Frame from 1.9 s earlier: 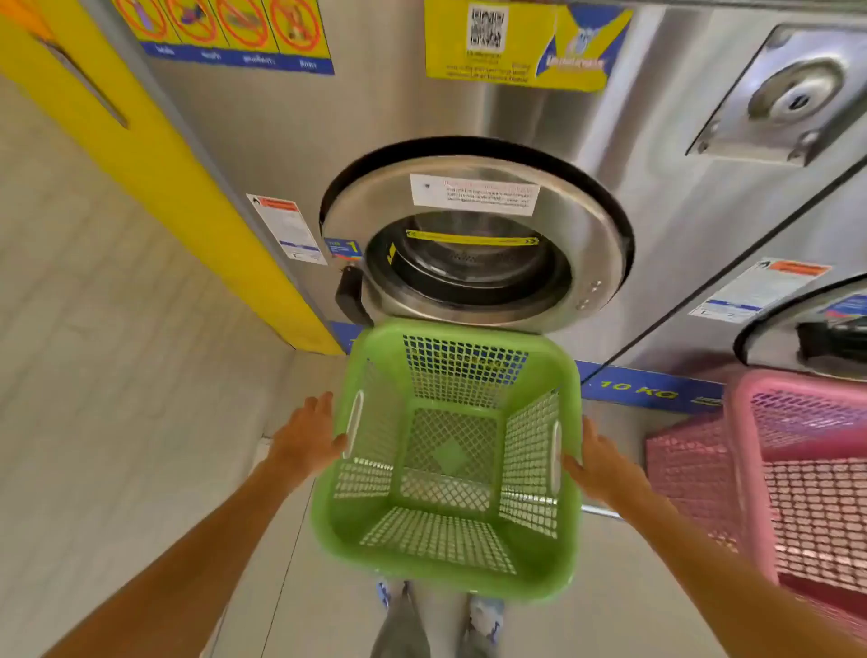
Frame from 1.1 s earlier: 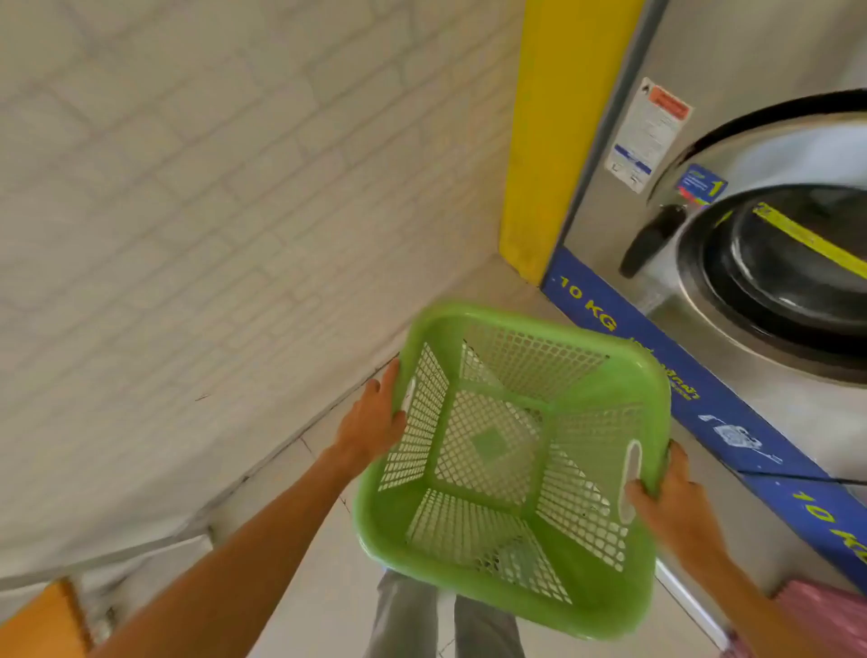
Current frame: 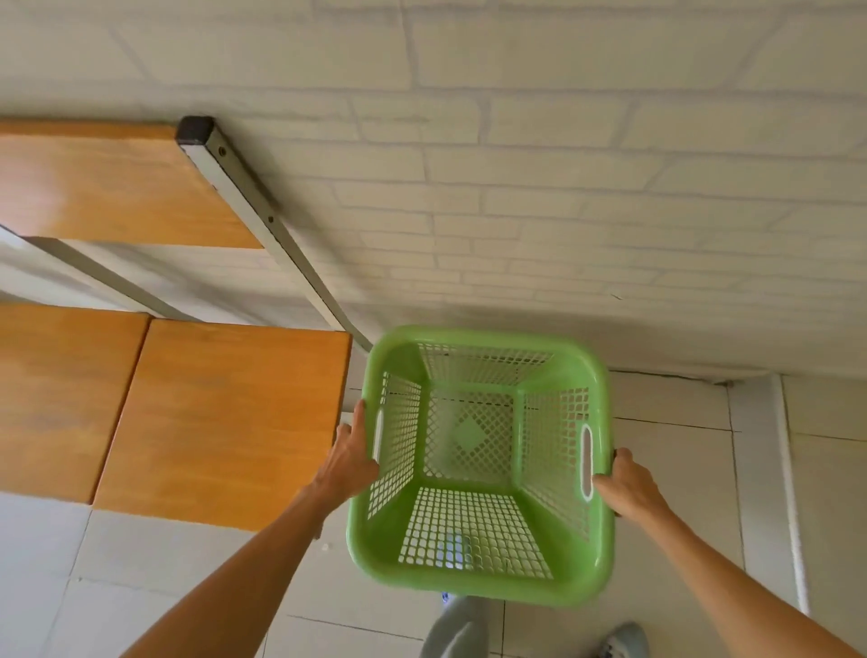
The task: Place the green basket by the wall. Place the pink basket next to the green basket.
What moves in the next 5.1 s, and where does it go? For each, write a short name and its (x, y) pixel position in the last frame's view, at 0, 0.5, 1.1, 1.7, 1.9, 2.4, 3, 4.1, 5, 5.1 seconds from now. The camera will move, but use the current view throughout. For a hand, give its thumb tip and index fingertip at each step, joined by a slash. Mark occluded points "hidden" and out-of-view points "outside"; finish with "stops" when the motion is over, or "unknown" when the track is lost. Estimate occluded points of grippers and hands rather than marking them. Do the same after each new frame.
green plastic laundry basket: (478, 459) (469, 445) (478, 439) stops
pink plastic laundry basket: outside outside outside outside outside hidden outside outside (814, 499) (813, 493)
left hand: (369, 472)/(360, 400) (385, 459)/(365, 397) outside/(552, 481) unknown
right hand: (600, 482)/(609, 470) (581, 474)/(599, 454) outside unknown

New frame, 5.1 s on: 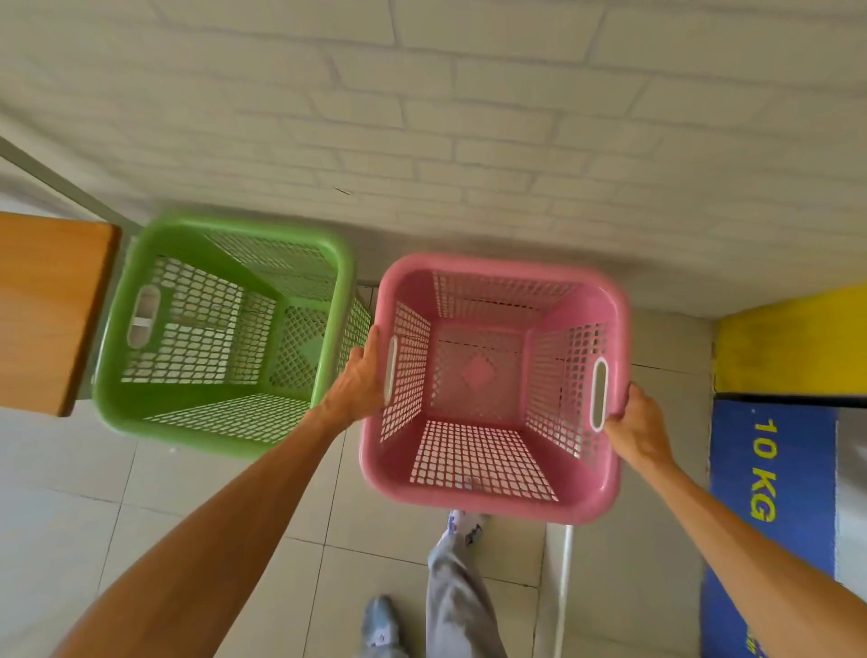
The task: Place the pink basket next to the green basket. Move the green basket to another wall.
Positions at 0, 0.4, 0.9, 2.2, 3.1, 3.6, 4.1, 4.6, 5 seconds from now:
green plastic laundry basket: (228, 332) (228, 332) (228, 332) outside hidden hidden outside outside outside
pink plastic laundry basket: (494, 387) (498, 380) (514, 373) stops
left hand: (383, 381)/(370, 331) (382, 375)/(377, 325) (249, 364)/(229, 307) outside unknown
right hand: (609, 420)/(610, 402) (600, 416)/(612, 396) (472, 371)/(515, 333) (154, 410)/(202, 325) unknown

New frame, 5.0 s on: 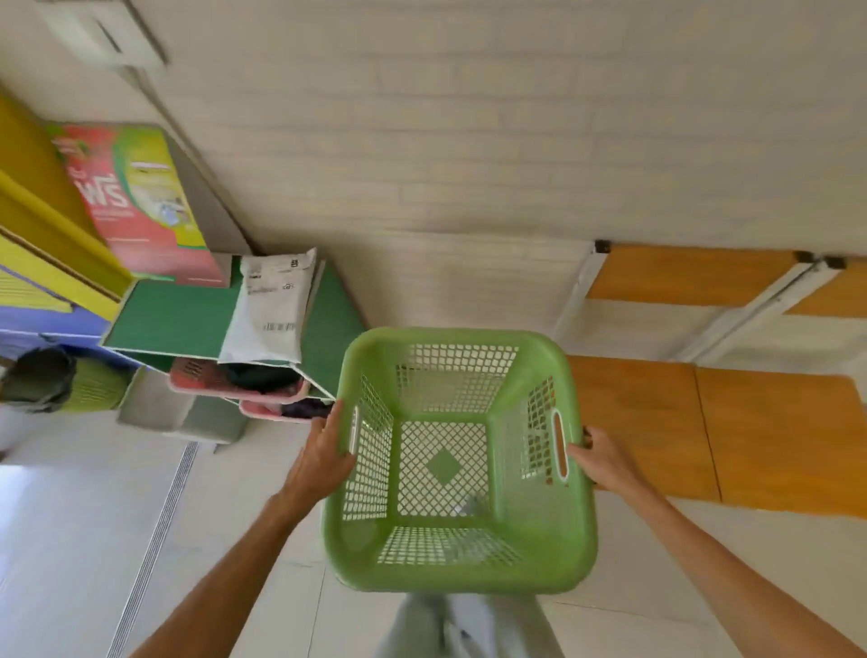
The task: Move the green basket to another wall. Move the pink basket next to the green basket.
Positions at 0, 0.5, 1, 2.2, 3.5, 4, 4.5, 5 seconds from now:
green plastic laundry basket: (458, 461) (450, 412) (449, 402) (484, 396) stops
left hand: (346, 453)/(353, 394) (360, 426)/(368, 388) (376, 407)/(381, 374) (635, 397)/(634, 351) outside outside outside outside
right hand: (566, 450)/(566, 441) (524, 415)/(530, 416) (517, 412)/(521, 412) (814, 629)/(838, 653) outside outside outside outside

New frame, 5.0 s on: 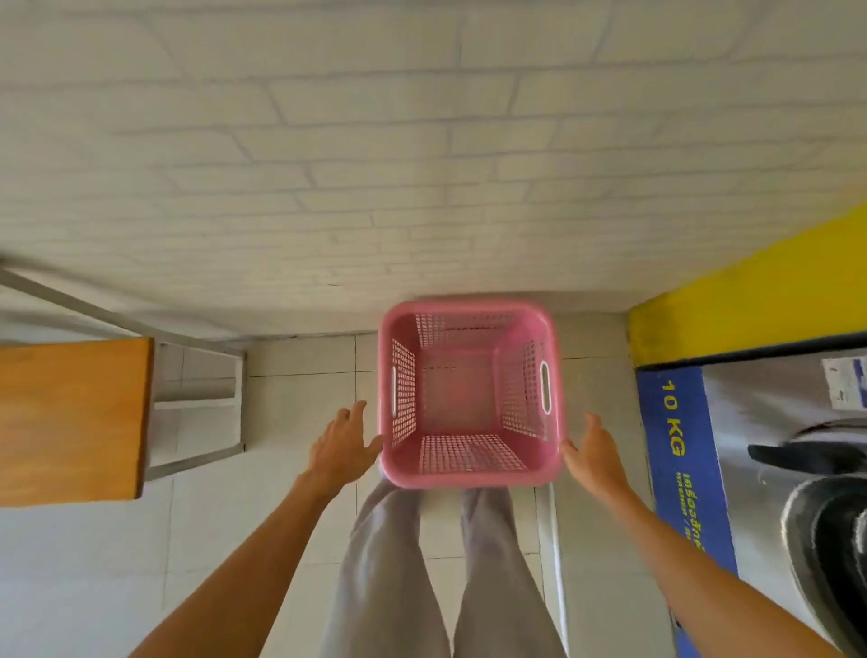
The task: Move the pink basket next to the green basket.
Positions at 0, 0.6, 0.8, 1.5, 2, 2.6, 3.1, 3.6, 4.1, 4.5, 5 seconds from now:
pink plastic laundry basket: (469, 393) (474, 394) (462, 403) (109, 612) outside outside outside outside outside outside outside
left hand: (387, 435)/(361, 401) (393, 398)/(376, 373) (366, 414)/(347, 383) outside outside unknown
right hand: (561, 436)/(587, 420) (554, 398)/(561, 388) (556, 387)/(563, 371) (22, 533)/outside outside outside outside outside outside outside outside

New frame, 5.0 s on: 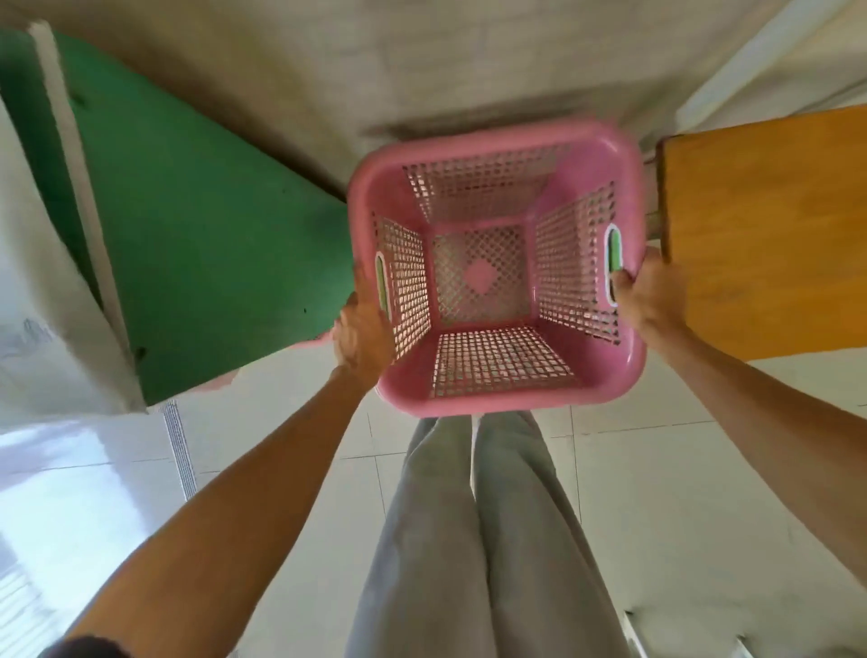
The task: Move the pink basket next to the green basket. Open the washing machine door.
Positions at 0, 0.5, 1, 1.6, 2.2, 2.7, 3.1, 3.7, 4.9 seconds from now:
left hand: (372, 313)/(349, 261) (392, 314)/(365, 270) (422, 400)/(366, 336) unknown
right hand: (619, 270)/(635, 269) (612, 275)/(629, 263) (651, 308)/(664, 302) outside unknown

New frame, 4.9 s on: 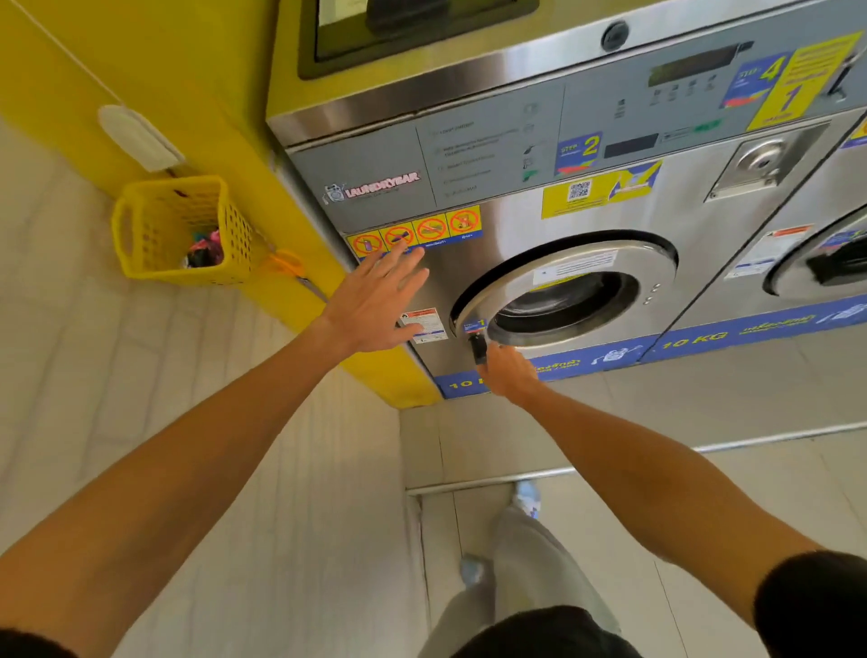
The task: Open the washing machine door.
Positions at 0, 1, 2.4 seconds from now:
round steel washing machine door: (564, 296) (575, 302) (676, 372)
left hand: (419, 328)/(417, 272) (394, 309)/(405, 256) (425, 326)/(413, 264)
right hand: (482, 366)/(493, 360) (481, 358)/(489, 362) (720, 508)/(705, 494)

